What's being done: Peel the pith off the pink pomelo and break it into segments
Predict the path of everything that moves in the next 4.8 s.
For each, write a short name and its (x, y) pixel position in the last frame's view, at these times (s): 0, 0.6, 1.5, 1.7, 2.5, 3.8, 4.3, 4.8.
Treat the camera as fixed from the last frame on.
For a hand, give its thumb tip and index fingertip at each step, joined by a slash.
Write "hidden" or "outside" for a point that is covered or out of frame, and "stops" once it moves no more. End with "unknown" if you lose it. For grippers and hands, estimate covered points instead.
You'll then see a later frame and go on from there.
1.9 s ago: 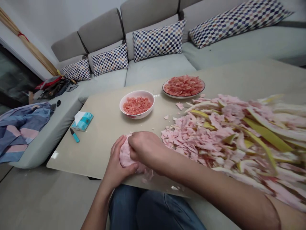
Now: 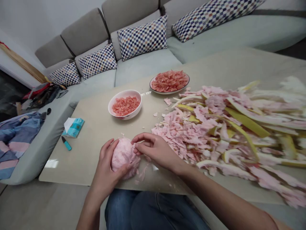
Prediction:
left hand: (127, 162)/(120, 140) (127, 162)/(119, 141) (127, 163)/(121, 141) (128, 164)/(121, 141) (127, 165)/(123, 142) (128, 166)/(123, 141) (127, 166)/(124, 142) (126, 168)/(124, 143)
right hand: (136, 147)/(133, 143) (155, 132)/(147, 131) (136, 152)/(136, 154) (135, 155)/(134, 152) (132, 151)/(130, 151) (137, 150)/(134, 151) (140, 147)/(137, 147) (137, 148)/(137, 151)

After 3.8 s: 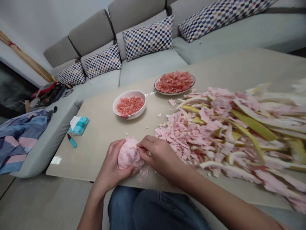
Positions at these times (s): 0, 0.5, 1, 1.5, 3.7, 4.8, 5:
left hand: (131, 163)/(127, 140) (130, 164)/(128, 140) (130, 166)/(128, 141) (128, 167)/(127, 141) (133, 168)/(122, 143) (131, 171)/(124, 142) (131, 171)/(124, 142)

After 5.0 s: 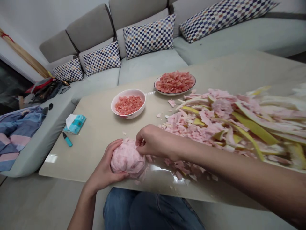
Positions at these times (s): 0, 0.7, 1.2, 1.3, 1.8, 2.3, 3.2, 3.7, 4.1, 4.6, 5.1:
peeled pink pomelo: (128, 158) (127, 159) (127, 158) (128, 158) (127, 160) (127, 160) (128, 159) (129, 159) (129, 163) (131, 162) (136, 171)
left hand: (128, 173)/(122, 143) (127, 175)/(122, 143) (127, 175)/(122, 143) (127, 175)/(122, 144) (127, 174)/(122, 143) (128, 176)/(123, 144) (129, 174)/(123, 144) (133, 175)/(130, 146) (130, 179)/(128, 155) (134, 177)/(129, 151) (139, 189)/(139, 168)
right hand: (142, 150)/(138, 151) (144, 147)/(136, 146) (143, 134)/(135, 137) (142, 138)/(132, 142) (134, 148)/(134, 152) (140, 144)/(137, 143) (148, 157)/(142, 155) (141, 158)/(138, 163) (169, 142)/(163, 141) (150, 156)/(144, 153) (151, 167)/(151, 165)

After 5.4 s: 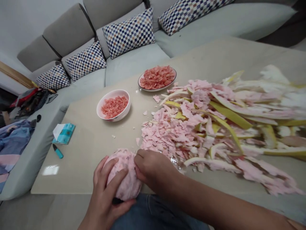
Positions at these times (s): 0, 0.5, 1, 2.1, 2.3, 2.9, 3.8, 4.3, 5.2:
peeled pink pomelo: (124, 174) (118, 177) (113, 169) (111, 169) (111, 169) (107, 168) (112, 169) (113, 172) (113, 174)
left hand: (130, 192)/(126, 171) (124, 200)/(115, 177) (114, 180)/(104, 161) (114, 187)/(103, 161) (115, 189)/(103, 161) (109, 182)/(94, 158) (114, 177)/(101, 155) (114, 182)/(103, 160) (116, 186)/(105, 164)
right hand: (138, 166)/(137, 166) (147, 148)/(139, 149) (139, 159)/(130, 155) (127, 175)/(121, 170) (125, 178)/(122, 174) (142, 150)/(135, 149) (122, 169)/(120, 162) (121, 167)/(121, 167) (127, 167)/(128, 172)

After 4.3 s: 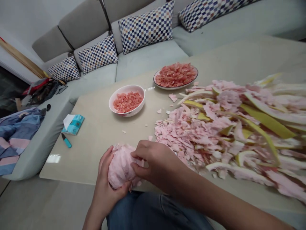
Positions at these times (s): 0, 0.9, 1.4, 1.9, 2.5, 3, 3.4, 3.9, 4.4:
left hand: (125, 177)/(115, 153) (127, 182)/(119, 158) (124, 185)/(116, 159) (122, 174)/(110, 152) (125, 181)/(115, 151) (126, 177)/(117, 150) (125, 177)/(116, 150) (126, 177)/(116, 151) (127, 180)/(117, 151)
right hand: (135, 163)/(134, 162) (141, 164)/(142, 169) (146, 151)/(140, 154) (158, 147)/(152, 148) (137, 173)/(136, 166) (137, 169)/(136, 172) (138, 170)/(137, 170) (139, 163)/(136, 164) unknown

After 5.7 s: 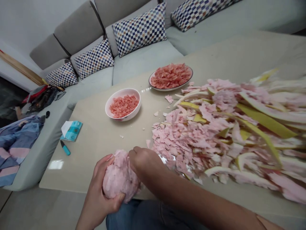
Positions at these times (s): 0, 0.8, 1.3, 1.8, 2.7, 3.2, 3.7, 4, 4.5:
left hand: (124, 189)/(114, 160) (122, 192)/(113, 160) (113, 185)/(105, 160) (116, 183)/(105, 160) (122, 189)/(108, 156) (123, 187)/(111, 158) stops

